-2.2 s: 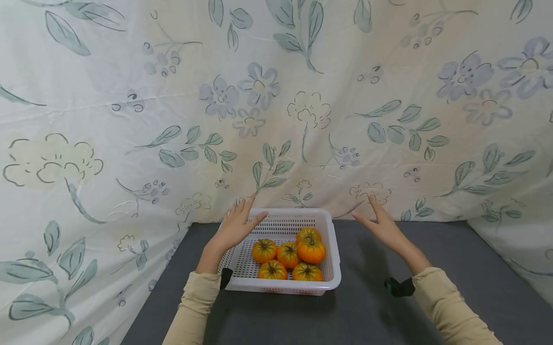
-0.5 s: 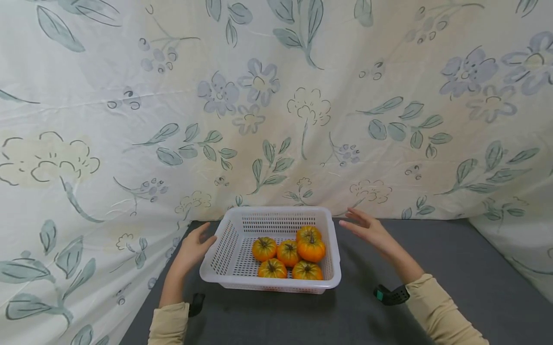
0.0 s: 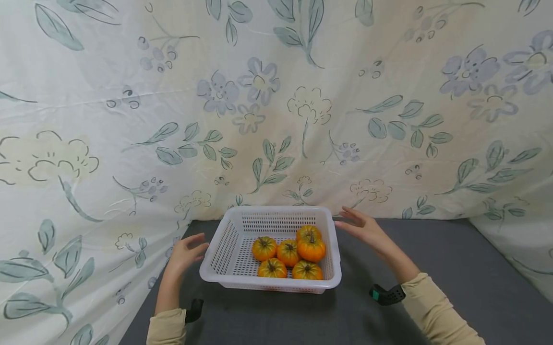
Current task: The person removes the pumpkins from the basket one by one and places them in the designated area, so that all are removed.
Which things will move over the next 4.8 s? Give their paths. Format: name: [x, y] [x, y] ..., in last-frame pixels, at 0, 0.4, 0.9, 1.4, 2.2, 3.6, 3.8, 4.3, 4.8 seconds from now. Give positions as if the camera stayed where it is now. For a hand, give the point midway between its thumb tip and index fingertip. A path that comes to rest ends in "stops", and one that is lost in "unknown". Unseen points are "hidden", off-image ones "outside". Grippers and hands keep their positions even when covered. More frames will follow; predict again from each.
right hand: [343, 215] [335, 215] [324, 216] [318, 220] [305, 238] [304, 242] [306, 244] [309, 251] [305, 245]

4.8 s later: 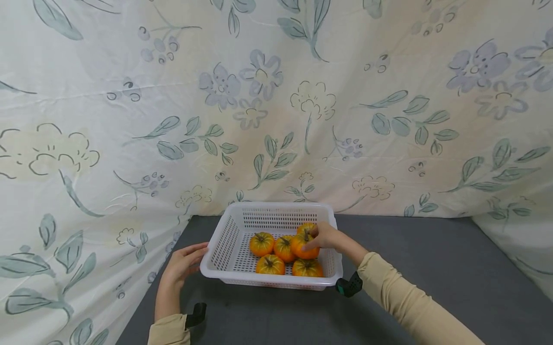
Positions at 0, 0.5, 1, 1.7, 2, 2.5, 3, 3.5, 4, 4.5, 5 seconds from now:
small orange pumpkin: [305, 245] [304, 245] [303, 245] [305, 238] [307, 235] [311, 228] [318, 218] [328, 213] [339, 216] [348, 219] [355, 227]
right hand: [307, 243] [307, 244] [307, 242] [308, 235] [310, 232] [315, 223] [322, 215] [334, 210] [344, 212] [352, 216] [362, 225]

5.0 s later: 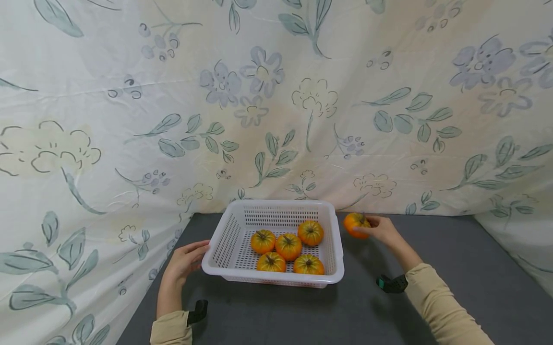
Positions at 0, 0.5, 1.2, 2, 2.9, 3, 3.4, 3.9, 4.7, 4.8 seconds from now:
small orange pumpkin: [357, 225] [361, 231] stops
right hand: [364, 223] [367, 229] [369, 233] [368, 233] [367, 232] [367, 231] [366, 224] [355, 211] [337, 203] [335, 203]

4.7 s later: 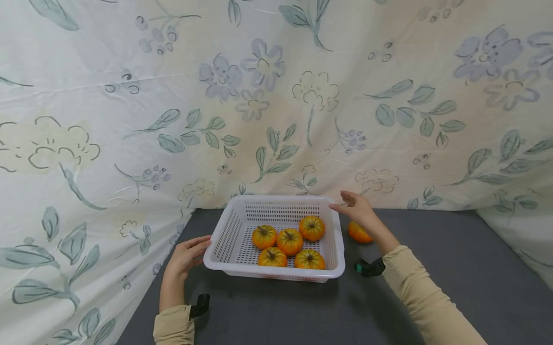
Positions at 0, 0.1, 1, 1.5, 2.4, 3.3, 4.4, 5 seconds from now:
small orange pumpkin: [312, 228] [312, 228] [312, 228] [312, 228] [312, 228] [311, 232] [307, 239] [306, 240]
right hand: [339, 199] [337, 198] [322, 202] [317, 204] [309, 216] [307, 224] [307, 234] [307, 236]

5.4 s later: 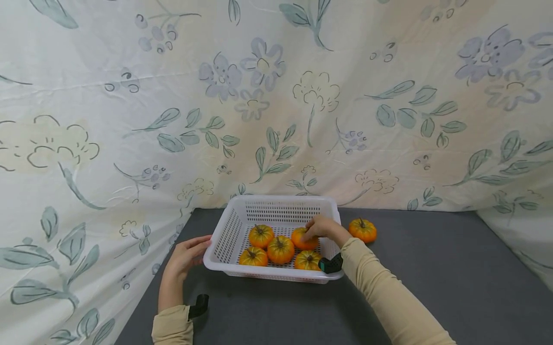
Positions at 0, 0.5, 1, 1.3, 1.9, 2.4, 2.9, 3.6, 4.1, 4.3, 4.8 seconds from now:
small orange pumpkin: [304, 239] [303, 236] [302, 230] [304, 226] [312, 217] [323, 210] [336, 205] [356, 206] [371, 213] [376, 218] [386, 225]
right hand: [306, 235] [304, 231] [304, 227] [305, 222] [315, 212] [327, 206] [340, 202] [361, 202] [378, 208] [383, 213] [393, 221]

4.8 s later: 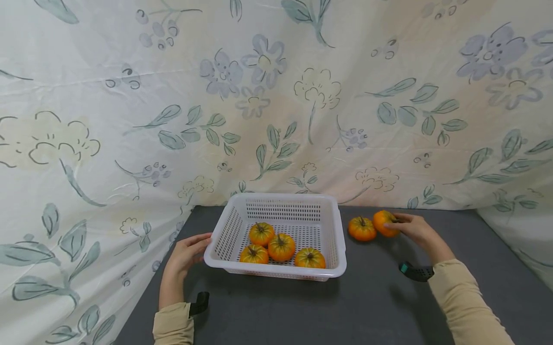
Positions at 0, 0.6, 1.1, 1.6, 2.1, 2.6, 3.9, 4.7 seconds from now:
right hand: [394, 220] [398, 226] [398, 225] [400, 225] [398, 214] [383, 202] [344, 197] [319, 201]

